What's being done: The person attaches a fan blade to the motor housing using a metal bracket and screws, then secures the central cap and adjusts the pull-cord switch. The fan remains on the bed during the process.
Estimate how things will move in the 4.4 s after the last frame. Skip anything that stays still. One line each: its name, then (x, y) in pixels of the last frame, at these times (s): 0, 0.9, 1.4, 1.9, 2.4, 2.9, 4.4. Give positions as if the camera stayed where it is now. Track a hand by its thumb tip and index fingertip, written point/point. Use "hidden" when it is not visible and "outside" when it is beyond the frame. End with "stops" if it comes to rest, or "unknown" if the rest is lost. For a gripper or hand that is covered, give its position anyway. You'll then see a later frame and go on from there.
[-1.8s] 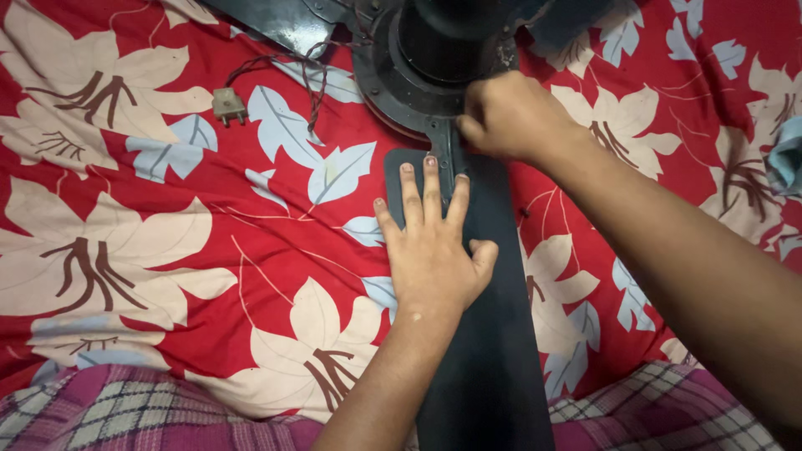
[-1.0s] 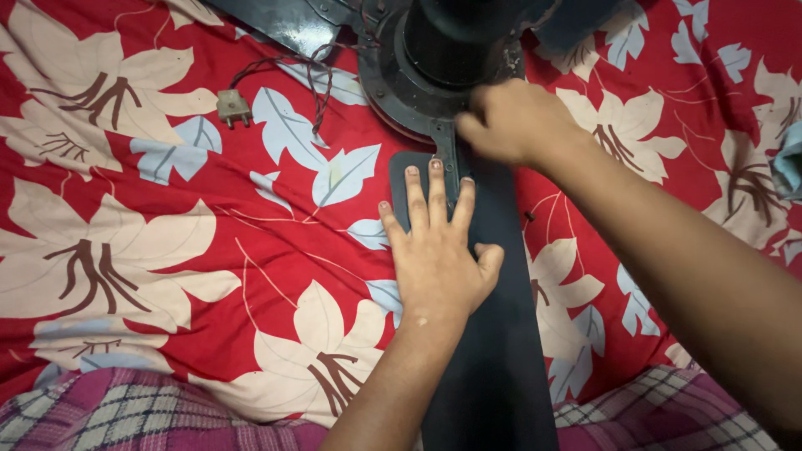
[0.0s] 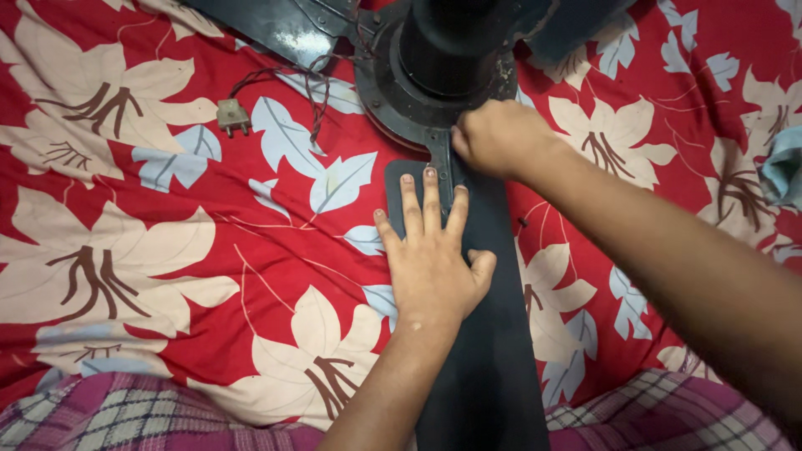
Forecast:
small dark screw: (523, 222) (523, 222) (523, 222) hidden hidden hidden (501, 218)
left hand: (475, 253)/(457, 184) (471, 254)/(454, 185) (472, 259)/(454, 190) (451, 217)/(437, 180) (425, 146)/(422, 135) (476, 194)/(475, 192) (498, 223)/(493, 209)
right hand: (458, 133)/(478, 139) (454, 133)/(468, 139) (503, 140)/(511, 162) (530, 207)/(530, 203) (520, 236)/(511, 236) (538, 214)/(534, 208) (505, 215)/(491, 214)

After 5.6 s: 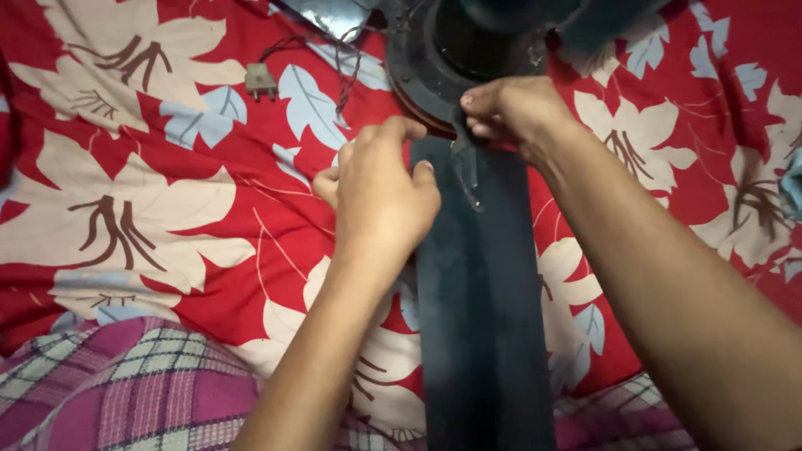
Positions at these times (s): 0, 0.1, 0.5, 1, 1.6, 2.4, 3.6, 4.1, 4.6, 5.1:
dark three-blade ceiling fan: (470, 56) (470, 56) (470, 56) (456, 68) (459, 66) (458, 59) (460, 59) (458, 55) (462, 52) (462, 49)
left hand: (424, 174)/(413, 135) (422, 184)/(403, 138) (429, 220)/(400, 157) (437, 256)/(402, 179) (426, 226)/(397, 166) (427, 224)/(410, 200) stops
right hand: (469, 100)/(467, 96) (463, 100)/(461, 98) (465, 104)/(464, 105) (463, 112)/(463, 111) (460, 111)/(461, 111) (457, 113)/(465, 105) (450, 100)/(478, 116) (456, 105)/(468, 95) (452, 107)/(470, 105) (464, 84)/(481, 91)

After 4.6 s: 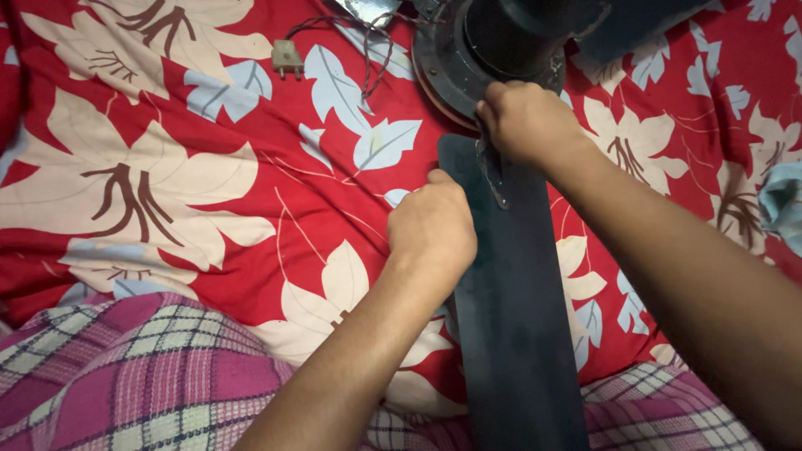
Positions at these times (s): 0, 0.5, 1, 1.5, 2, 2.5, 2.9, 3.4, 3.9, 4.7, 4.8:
left hand: (450, 220)/(434, 194) (450, 219)/(435, 195) (452, 221)/(437, 196) (452, 218)/(437, 194) (451, 218)/(437, 196) (452, 221)/(436, 197) (450, 220)/(436, 197) (452, 222)/(437, 197) (452, 223)/(436, 197) (457, 220)/(431, 150) (456, 223)/(432, 155)
right hand: (480, 108)/(496, 108) (497, 86)/(510, 96) (482, 105)/(497, 111) (481, 104)/(504, 114) (492, 120)/(492, 104) (486, 110)/(492, 107) (498, 119)/(496, 103) (492, 117)/(499, 111) (493, 101)/(511, 102) (477, 107)/(495, 110) (476, 103)/(494, 116)

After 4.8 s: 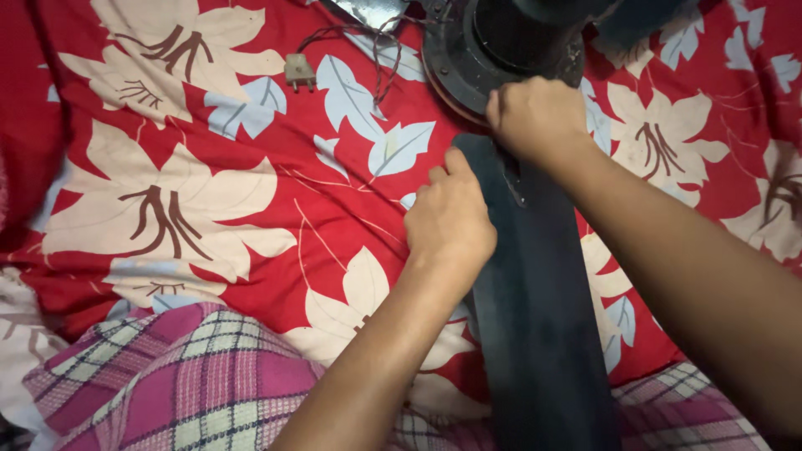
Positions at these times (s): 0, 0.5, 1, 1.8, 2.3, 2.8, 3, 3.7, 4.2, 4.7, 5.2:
right hand: (491, 98)/(512, 110) (493, 98)/(513, 103) (500, 93)/(521, 99) (505, 112)/(520, 107) (512, 105)/(519, 97) (500, 92)/(518, 103) (504, 114)/(516, 101) (508, 111)/(514, 104) (499, 114)/(515, 101) (497, 115)/(512, 99) (504, 113)/(507, 105)

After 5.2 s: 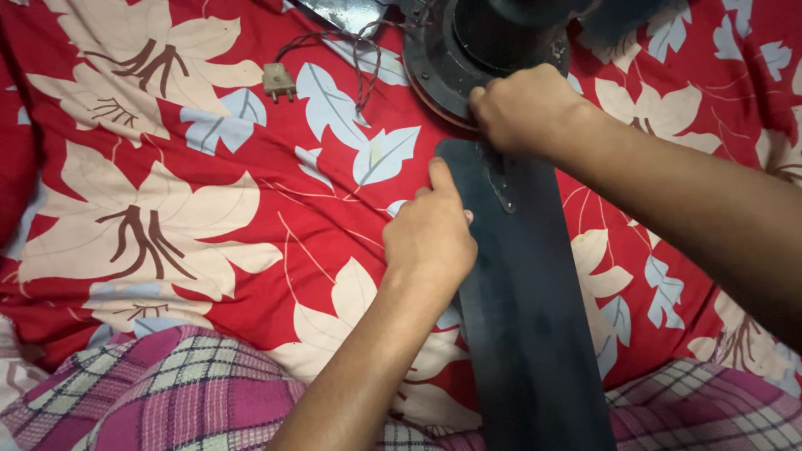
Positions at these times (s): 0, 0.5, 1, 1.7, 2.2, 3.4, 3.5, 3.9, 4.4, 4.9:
dark three-blade ceiling fan: (486, 53) (486, 53) (486, 53) (486, 53) (486, 53) (481, 25) (485, 34) (472, 127) (443, 137) (461, 122)
beige two-pin plug with cord: (277, 79) (277, 79) (277, 79) (277, 79) (277, 79) (277, 79) (277, 79) (277, 79) (277, 79) (225, 63)
left hand: (467, 220)/(430, 164) (467, 220)/(430, 159) (465, 222)/(428, 158) (464, 227)/(427, 163) (465, 230)/(430, 164) (414, 273)/(377, 238) (408, 284)/(370, 250) (319, 387)/(261, 331) (319, 383)/(269, 348) (267, 64)/(279, 98)
right hand: (489, 115)/(492, 106) (478, 112)/(492, 114) (477, 112)/(483, 108) (493, 124)/(502, 113) (487, 121)/(495, 110) (485, 207)/(486, 228) (475, 222)/(482, 248) (484, 335)/(489, 303) outside outside

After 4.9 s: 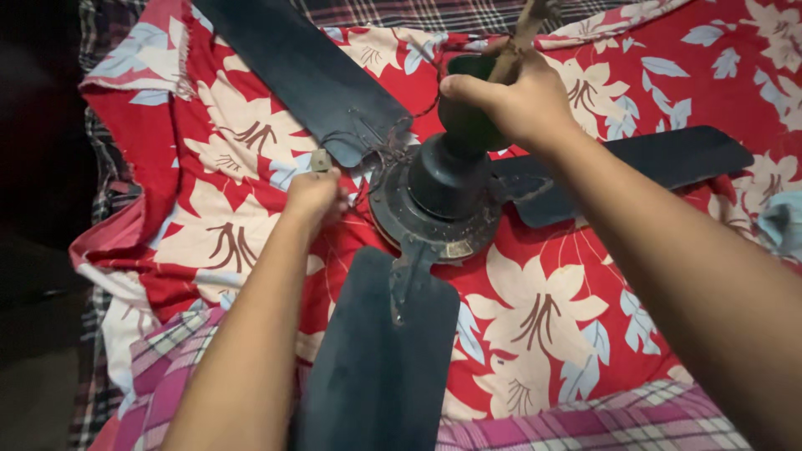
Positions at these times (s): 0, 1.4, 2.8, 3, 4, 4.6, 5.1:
left hand: (341, 167)/(344, 186) (441, 256)/(374, 205) (435, 269)/(390, 197) stops
right hand: (452, 86)/(483, 62) (556, 112)/(562, 105) (526, 240)/(524, 186) (510, 233)/(532, 180) (517, 224)/(531, 182) (490, 178)/(492, 184) (493, 185)/(495, 181)

